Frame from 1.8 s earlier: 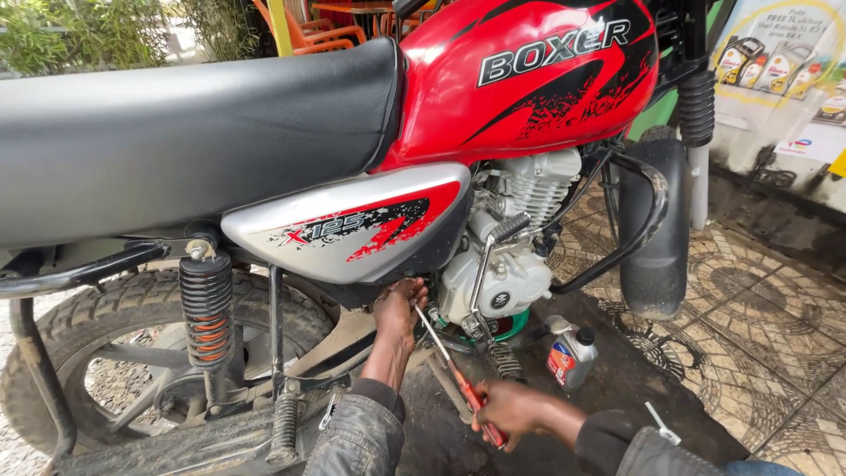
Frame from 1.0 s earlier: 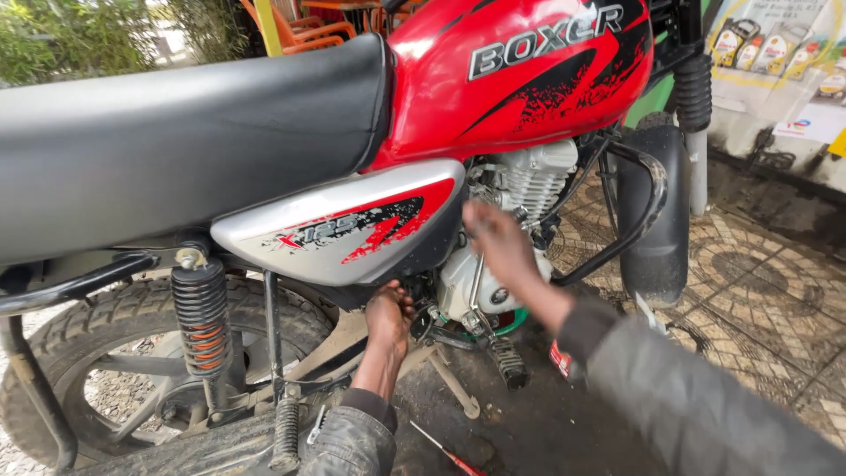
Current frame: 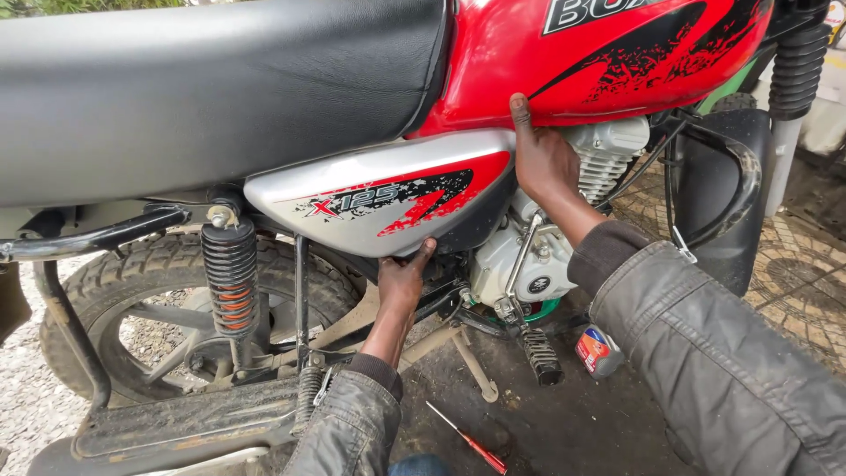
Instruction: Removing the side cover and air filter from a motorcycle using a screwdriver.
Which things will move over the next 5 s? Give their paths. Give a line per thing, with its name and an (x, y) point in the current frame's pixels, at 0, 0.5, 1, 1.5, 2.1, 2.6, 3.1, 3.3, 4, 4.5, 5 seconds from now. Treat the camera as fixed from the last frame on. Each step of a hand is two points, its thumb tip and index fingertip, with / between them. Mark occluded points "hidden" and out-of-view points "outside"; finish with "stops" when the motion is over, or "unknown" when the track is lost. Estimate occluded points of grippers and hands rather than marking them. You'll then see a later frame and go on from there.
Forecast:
silver X125 side cover: (394, 200) (393, 200) (394, 199) (396, 198) (401, 198) (395, 208) (403, 202) (403, 202) (390, 211) (396, 219) (419, 248)
left hand: (439, 237)/(409, 253) (430, 237)/(399, 244) (426, 238)/(398, 240) (436, 238)/(410, 252) (437, 243)/(410, 255) (407, 258)/(381, 255) (414, 282)/(428, 271) (463, 298)/(467, 282) (277, 173)/(270, 175) (281, 172)/(303, 174) (294, 247)/(306, 230)
right hand: (519, 97)/(518, 165) (517, 92)/(518, 165) (497, 107)/(529, 163) (497, 113)/(519, 166) (495, 112)/(521, 160) (506, 120)/(507, 163) (502, 214)/(487, 253) (468, 244)/(457, 274) (491, 161)/(511, 192) (497, 167)/(509, 185) (526, 184)/(524, 197)

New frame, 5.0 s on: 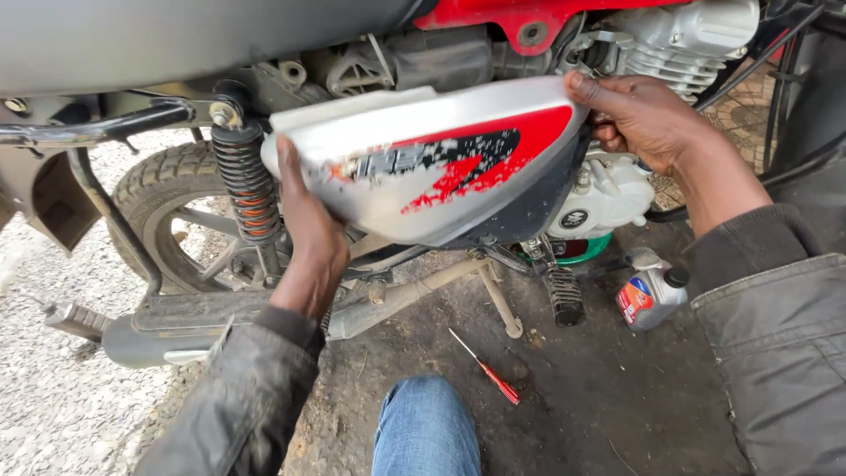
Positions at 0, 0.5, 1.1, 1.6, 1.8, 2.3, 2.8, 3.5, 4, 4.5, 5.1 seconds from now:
red-handled screwdriver: (485, 368) (485, 368) (485, 368) (485, 368) (485, 368) (485, 374) (482, 374) (440, 302) (474, 232) (473, 225) (454, 207)
silver X125 side cover: (434, 161) (435, 274) (382, 397) (405, 364) (406, 363) (417, 359) stops
left hand: (284, 144)/(310, 134) (304, 273)/(347, 274) (364, 456)/(341, 427) (413, 453)/(404, 444) (414, 452)/(414, 441) (422, 438)/(416, 437) (393, 378)/(398, 376) (327, 306)/(333, 272) (329, 298)/(332, 267) (331, 296)/(331, 264) (341, 298)/(329, 272)
right hand: (569, 87)/(568, 108) (539, 201)/(557, 226) (464, 364)/(459, 368) (437, 379)/(431, 377) (438, 384)/(431, 379) (510, 385)/(489, 380) (503, 411)/(500, 410) (461, 304)/(479, 322) (503, 274)/(482, 266) (494, 267)/(466, 253) (482, 249)/(456, 244)

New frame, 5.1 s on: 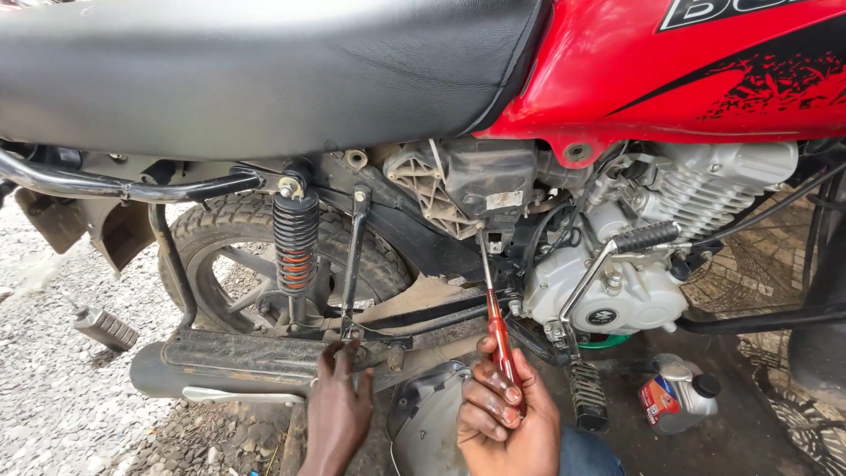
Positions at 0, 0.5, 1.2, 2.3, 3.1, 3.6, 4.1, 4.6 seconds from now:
red-handled screwdriver: (494, 315) (460, 321) (429, 336) (434, 365) (402, 358) (394, 301) (446, 235) (430, 258)
left hand: (367, 369)/(359, 340) (495, 273)/(510, 265) (496, 261)/(503, 266) (446, 242)/(462, 252) (444, 246)/(443, 245) (421, 345)/(393, 287) (422, 332)/(399, 284) (434, 319)/(401, 297)
right hand: (515, 352)/(490, 344) (500, 341)/(494, 331) (468, 331)/(473, 339) (460, 351)/(456, 316) (438, 338)/(418, 318) (422, 285)/(406, 286) (418, 265)/(399, 290) (427, 257)/(399, 270)

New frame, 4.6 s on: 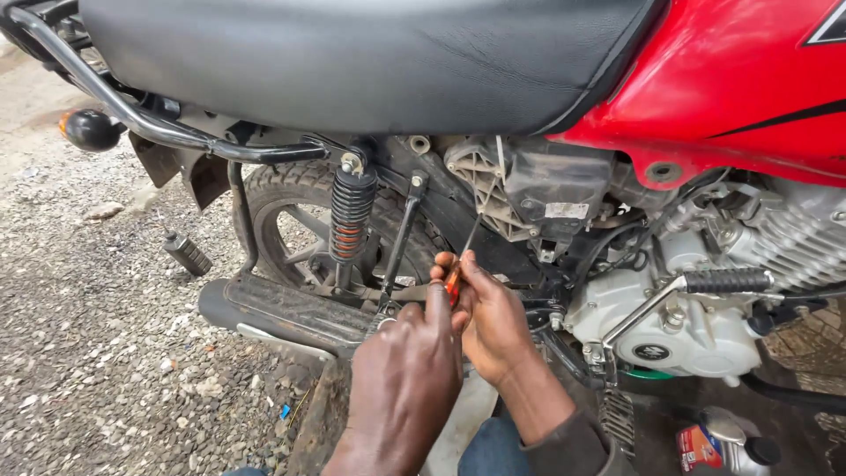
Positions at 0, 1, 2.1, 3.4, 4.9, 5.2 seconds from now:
red-handled screwdriver: (456, 272) (448, 276) (459, 280) (471, 284) (457, 302) (466, 311)
left hand: (462, 317)/(435, 289) (450, 309)/(425, 319) (454, 298)/(449, 307) (450, 196)/(413, 205) (470, 236)/(478, 256) (450, 205)/(435, 197)
right hand: (469, 253)/(439, 260) (476, 225)/(469, 214) (480, 346)/(454, 328) (465, 310)/(475, 299) (464, 356)/(449, 336) (470, 357)/(453, 327)

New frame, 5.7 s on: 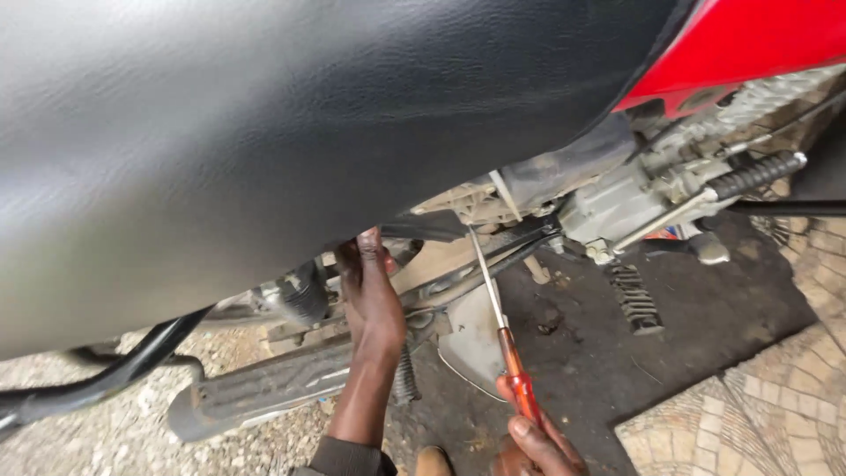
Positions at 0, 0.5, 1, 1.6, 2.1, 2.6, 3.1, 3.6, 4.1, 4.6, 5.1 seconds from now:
red-handled screwdriver: (525, 346) (528, 338) (542, 357) (527, 355) (558, 350) (566, 351) (582, 366) (576, 347) (549, 322) (573, 321) (599, 339)
left hand: (368, 236)/(386, 250) (369, 233)/(388, 252) (501, 257)/(465, 250) (483, 237)/(494, 236) (510, 230)/(505, 210) (527, 226)/(497, 203) (504, 211)/(501, 203) (423, 207)/(334, 254) (387, 222)/(386, 230) (545, 308)/(604, 345) (547, 284)/(602, 348)

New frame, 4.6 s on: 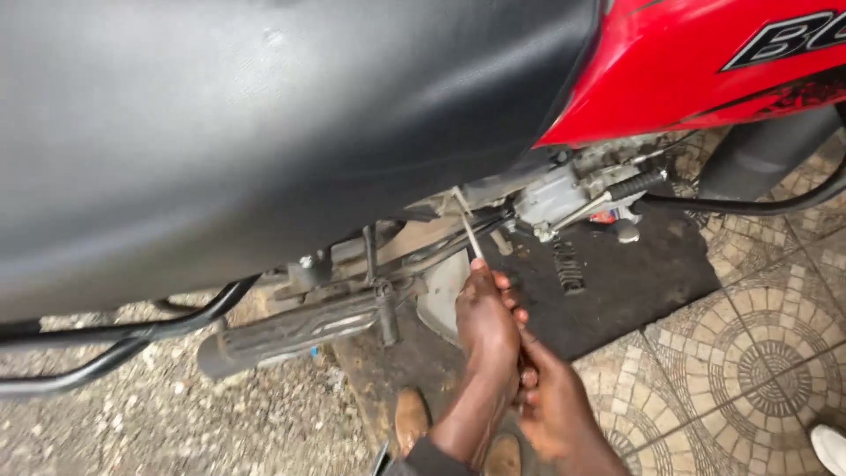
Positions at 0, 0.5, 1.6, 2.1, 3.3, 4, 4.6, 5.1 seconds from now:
red-handled screwdriver: (489, 280) (503, 291) (449, 324) (433, 320) (438, 331) (445, 320) (430, 321) (433, 317)
left hand: (471, 272)/(504, 294) (472, 257)/(500, 295) (404, 228)/(409, 216) (405, 223)/(408, 220) (414, 275)/(435, 286) (422, 256)/(443, 286) (408, 242)/(427, 249) (421, 253)/(420, 276)
right hand: (516, 335)/(519, 358) (512, 340)/(510, 335) (473, 363)/(453, 347) (454, 357)/(429, 338) (451, 343)/(431, 374) (455, 353)/(456, 353) (466, 340)/(441, 342) (446, 336)/(440, 335)

